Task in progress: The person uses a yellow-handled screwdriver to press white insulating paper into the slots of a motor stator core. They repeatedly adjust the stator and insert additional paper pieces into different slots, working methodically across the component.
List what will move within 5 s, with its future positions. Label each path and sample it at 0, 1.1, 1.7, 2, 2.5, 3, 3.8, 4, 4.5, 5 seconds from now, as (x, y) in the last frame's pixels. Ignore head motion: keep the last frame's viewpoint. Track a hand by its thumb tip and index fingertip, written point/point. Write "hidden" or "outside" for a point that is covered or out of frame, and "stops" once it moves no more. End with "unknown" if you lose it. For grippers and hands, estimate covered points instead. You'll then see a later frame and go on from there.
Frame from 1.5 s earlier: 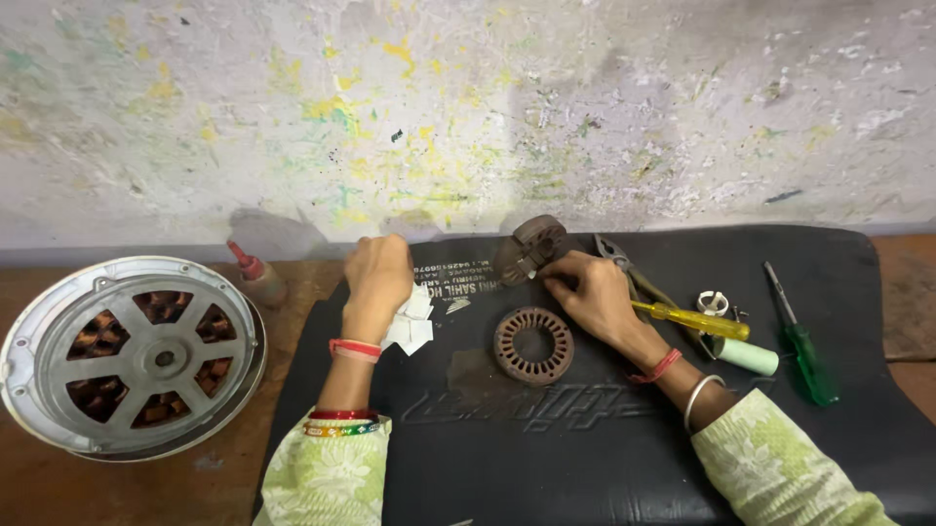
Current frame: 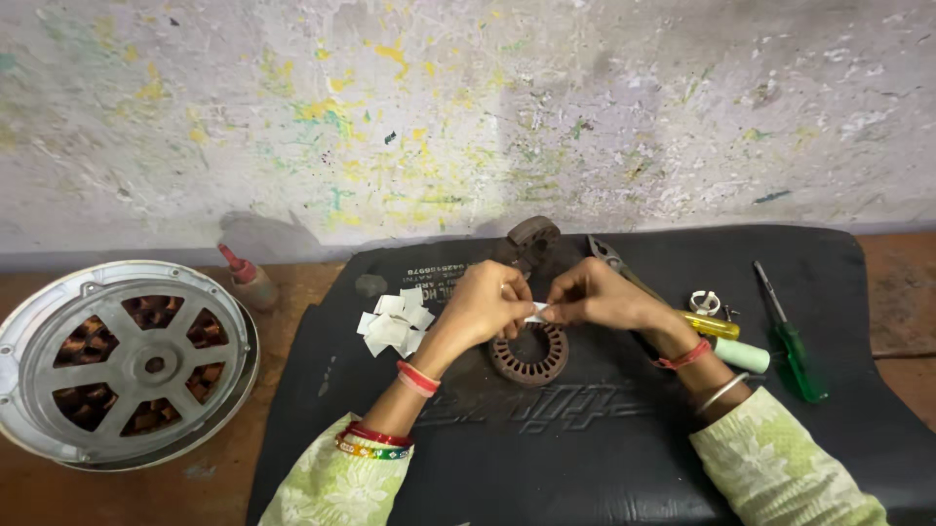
yellow-handled screwdriver: (699, 323) (676, 312) (673, 313) (677, 313) (681, 309) (679, 320) (682, 314) stops
left hand: (531, 306)/(525, 307) (530, 316)/(532, 307) (533, 326)/(531, 306) (538, 330)/(532, 308) (542, 334)/(531, 309) (540, 330)/(538, 309) (543, 331)/(539, 310) (541, 329)/(539, 309) (542, 330)/(539, 310) (551, 335)/(538, 312)
right hand: (545, 318)/(550, 317) (571, 311)/(570, 299) (564, 319)/(571, 310) (568, 316)/(573, 306) (570, 318)/(574, 311) (566, 320)/(574, 313) (566, 317)/(569, 306) (568, 322)/(578, 318) (568, 320)/(573, 314) (570, 318)/(574, 312)

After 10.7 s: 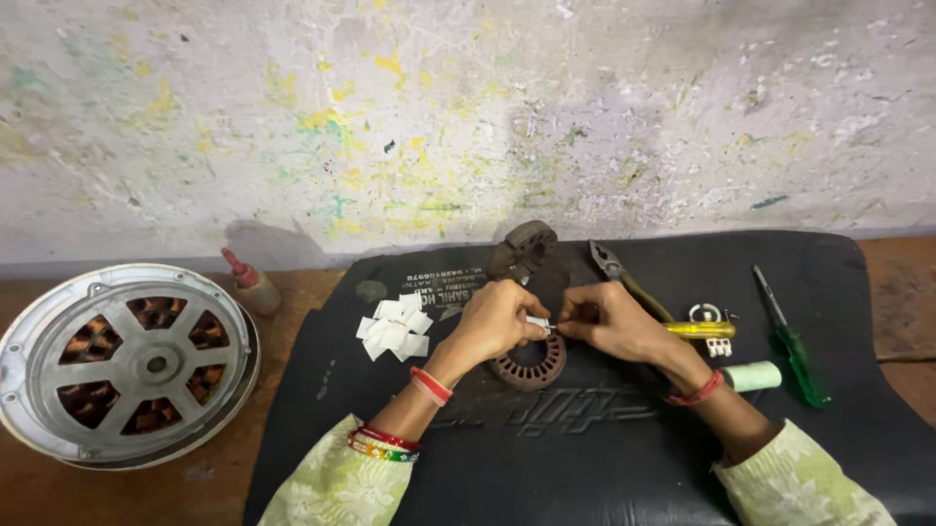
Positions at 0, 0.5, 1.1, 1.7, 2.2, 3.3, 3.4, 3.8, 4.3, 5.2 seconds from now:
left hand: (543, 335)/(544, 318) (543, 335)/(541, 317) (543, 334)/(543, 318) (545, 336)/(546, 317) (545, 336)/(543, 318) (544, 337)/(545, 315) (545, 336)/(544, 315) (543, 336)/(543, 314) (534, 324)/(548, 309) (535, 315)/(534, 307)

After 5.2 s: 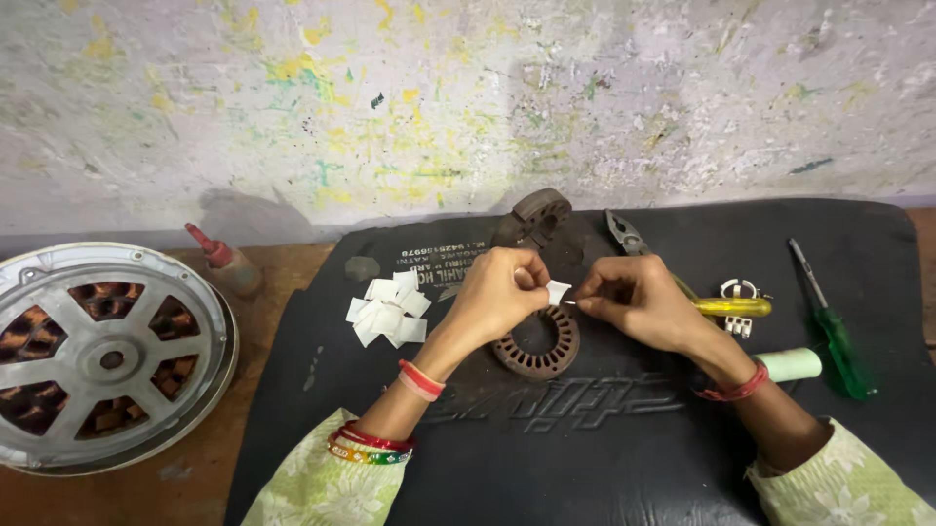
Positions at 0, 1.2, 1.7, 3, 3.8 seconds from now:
left hand: (544, 296)/(543, 288) (550, 311)/(544, 292) (557, 308)/(544, 290) (549, 317)/(548, 294) (549, 318)/(548, 294)

